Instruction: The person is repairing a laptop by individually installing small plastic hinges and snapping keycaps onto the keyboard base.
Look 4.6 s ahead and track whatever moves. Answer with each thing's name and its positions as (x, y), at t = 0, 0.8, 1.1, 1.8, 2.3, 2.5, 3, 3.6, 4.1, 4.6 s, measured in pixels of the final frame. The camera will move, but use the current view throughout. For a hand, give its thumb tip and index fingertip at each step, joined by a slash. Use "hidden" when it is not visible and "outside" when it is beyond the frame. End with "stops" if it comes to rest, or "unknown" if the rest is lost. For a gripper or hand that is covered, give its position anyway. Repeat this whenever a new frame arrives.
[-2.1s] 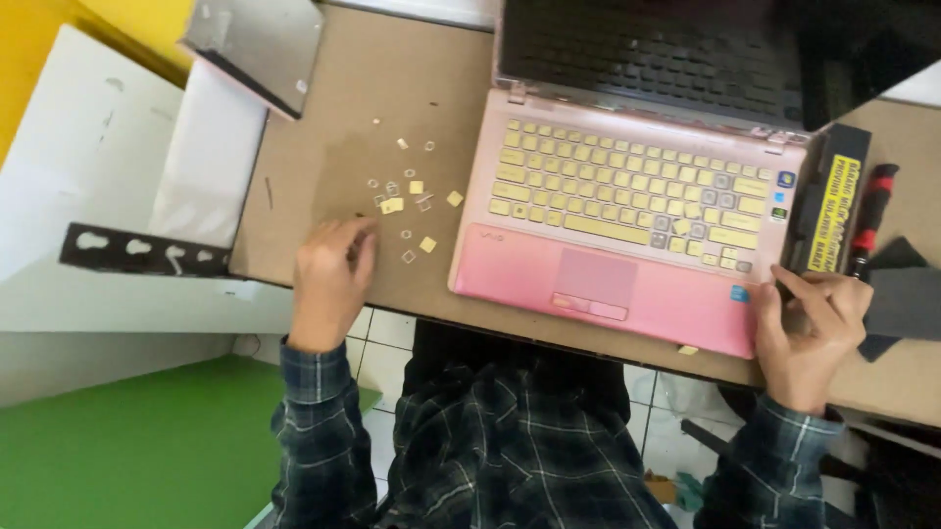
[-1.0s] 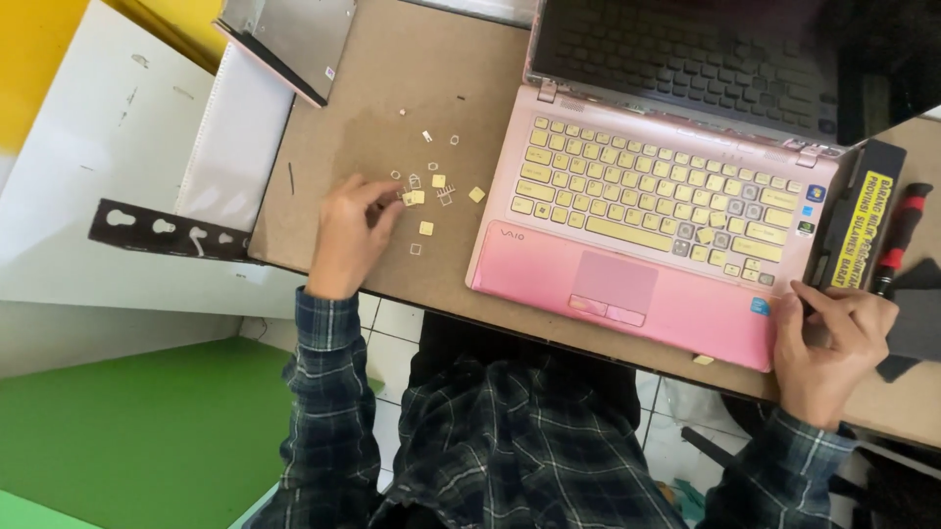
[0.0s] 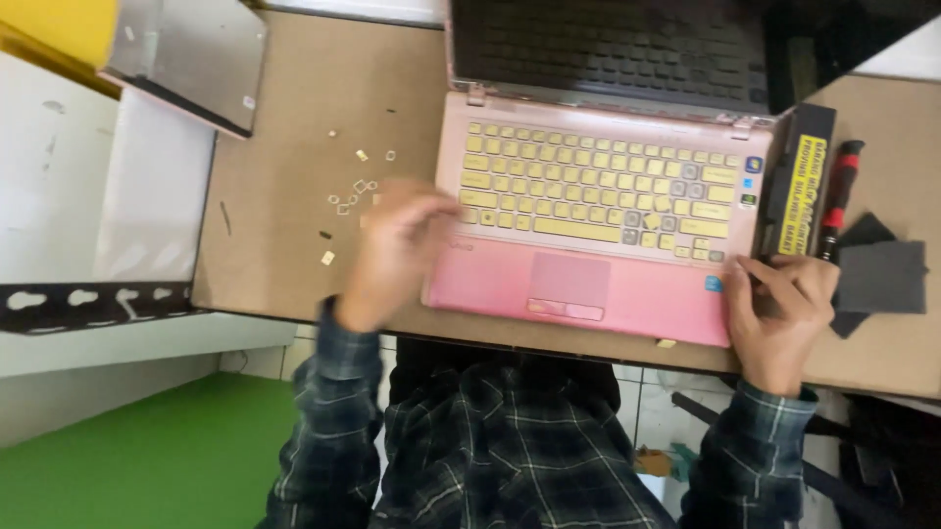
left hand: (450, 222)/(460, 213) (642, 209)/(654, 217) (634, 260)/(647, 250) (635, 256)/(641, 246) (640, 261)/(645, 251) (649, 267)/(660, 254) (644, 259)/(657, 252) (661, 215)/(660, 221) (631, 210)/(632, 213) (615, 200)/(623, 205)
right hand: (739, 263)/(741, 261) (740, 274)/(746, 264) (739, 274)/(743, 264) (739, 273)/(743, 263) (738, 273)/(742, 263) (739, 273)/(743, 263) (738, 274)/(742, 264) (702, 217)/(697, 206) (667, 207)/(666, 203) (701, 196)/(701, 187)

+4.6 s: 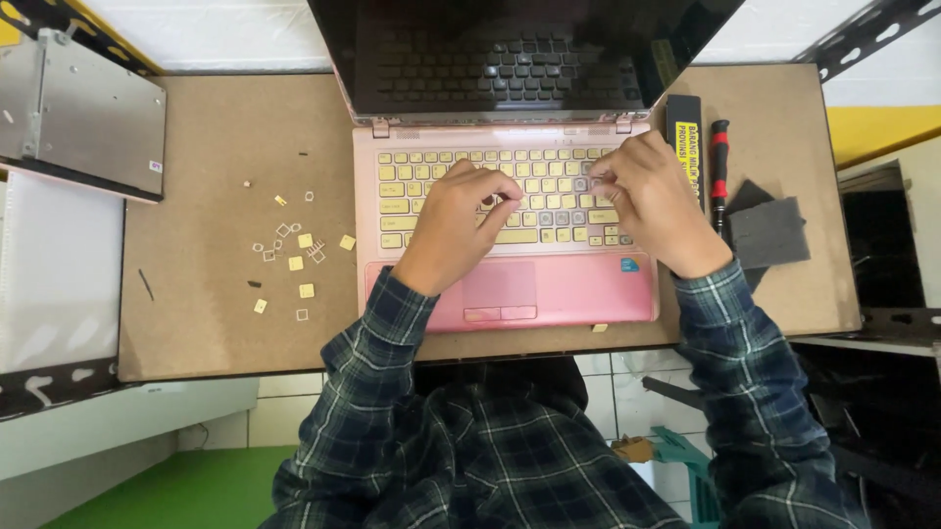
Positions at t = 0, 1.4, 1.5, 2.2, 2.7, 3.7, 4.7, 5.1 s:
small yellow keycap: hidden (570, 197) (569, 201) (582, 216) stops
left hand: (514, 201)/(521, 204) (506, 206)/(512, 204) (504, 207)/(510, 204) (503, 204)/(509, 204) (500, 205)/(506, 205) (501, 207)/(509, 206) (564, 214)/(566, 222) (551, 205)/(557, 213)
right hand: (597, 186)/(595, 178) (578, 203)/(576, 196) (578, 203)/(575, 196) (587, 203)/(580, 209) (583, 205)/(578, 200) (588, 207)/(586, 208) (602, 229)/(596, 225) (602, 231)/(596, 224)

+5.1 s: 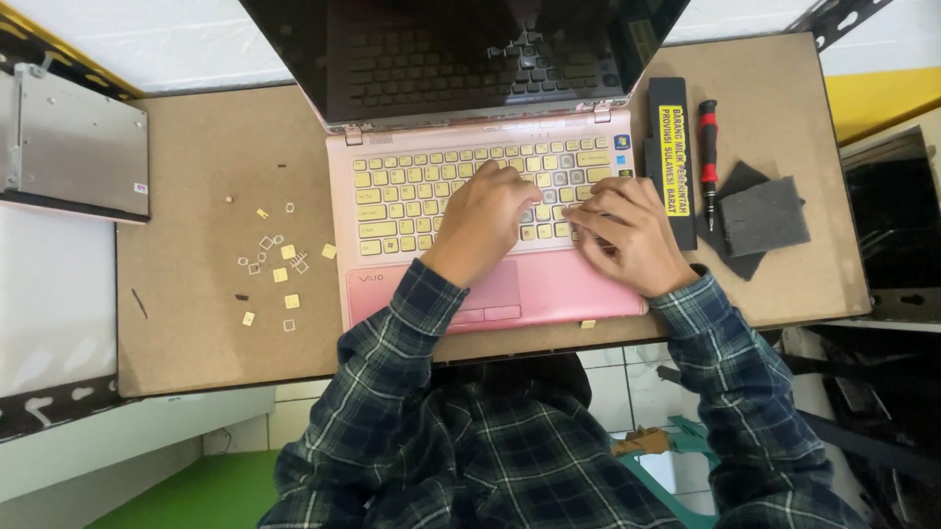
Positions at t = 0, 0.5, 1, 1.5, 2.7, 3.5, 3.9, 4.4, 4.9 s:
square yellow keycap: hidden hidden hidden hidden hidden (483, 268) (435, 283) stops
left hand: (526, 202)/(533, 209) (538, 216)/(537, 214) (534, 221)/(531, 224) (546, 215)/(545, 210) (469, 280)/(476, 279) (476, 271)/(482, 257) (429, 286)/(434, 273) stops
right hand: (578, 225)/(573, 219) (574, 231)/(568, 220) (569, 231)/(562, 221) (586, 236)/(562, 221) (617, 219)/(578, 214) (581, 233)/(577, 228) (560, 232)/(562, 228) (563, 232)/(563, 225) (566, 245)/(564, 232)

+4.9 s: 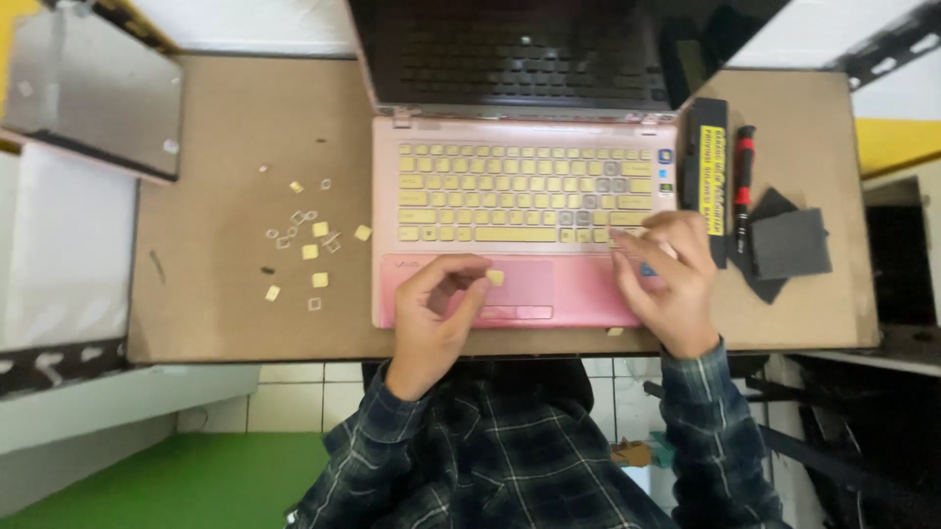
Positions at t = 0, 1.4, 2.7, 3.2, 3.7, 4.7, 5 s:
square yellow keycap: (494, 276) (588, 262) (671, 274) (669, 273) stops
square yellow keycap: (319, 279) (318, 266) (562, 249) (566, 224) (585, 212) (578, 203) (577, 203)
left hand: (490, 278)/(494, 263) (320, 274)/(315, 266) (557, 265)/(566, 235) (539, 237)/(569, 224) (574, 205)/(595, 195) (572, 215)/(577, 210) (567, 217)/(573, 215)
right hand: (617, 252)/(616, 239) (592, 269)/(587, 243) (670, 276)/(684, 250) (669, 277)/(680, 247) (667, 278)/(677, 246) (664, 277)/(669, 248) (661, 277)/(665, 249)

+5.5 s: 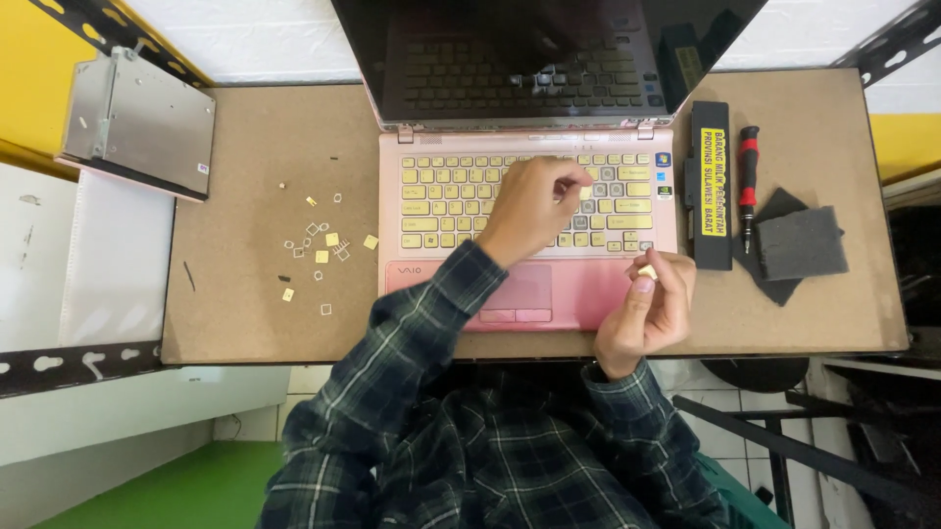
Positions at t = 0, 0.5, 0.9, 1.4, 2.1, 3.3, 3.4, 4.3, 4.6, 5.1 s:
left hand: (580, 191)/(594, 186) (601, 189)/(609, 186) (600, 192)/(605, 187) (599, 187)/(606, 181) (596, 194)/(599, 187) (586, 193)/(597, 191) (580, 202)/(594, 193) (580, 191)/(605, 194) (581, 201)/(595, 202) (559, 178)/(597, 175)

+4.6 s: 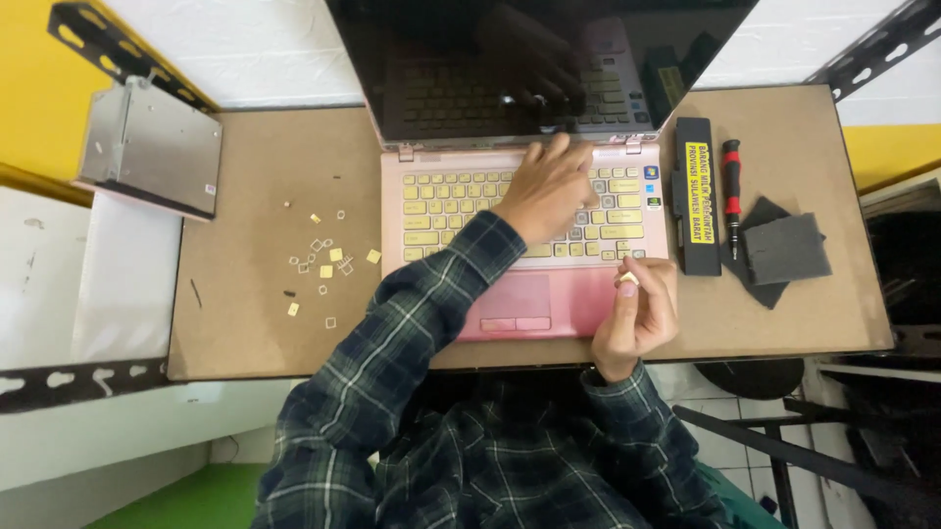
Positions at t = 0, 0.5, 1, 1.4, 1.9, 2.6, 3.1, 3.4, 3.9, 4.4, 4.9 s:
square yellow keycap: (628, 278) (628, 277) (683, 250) (636, 237) (638, 236) (665, 237) (672, 238) stops
square yellow keycap: (325, 270) (325, 270) (325, 270) (325, 270) (325, 270) (390, 223) (576, 201) (581, 199) hidden hidden hidden
left hand: (573, 212)/(586, 213) (551, 191)/(587, 187) (235, 249)/(256, 220) (282, 315)/(270, 298) (300, 301)/(293, 280) (381, 232)/(385, 223) (571, 207)/(579, 203) (577, 205)/(587, 198) (589, 194)/(599, 193) (607, 184)/(616, 184) (598, 193)/(607, 195)
right hand: (627, 281)/(624, 256) (629, 279)/(625, 253) (689, 254)/(686, 242) (632, 238)/(637, 221) (636, 235)/(639, 221) (663, 237)/(666, 221) (669, 237)/(671, 216) stops

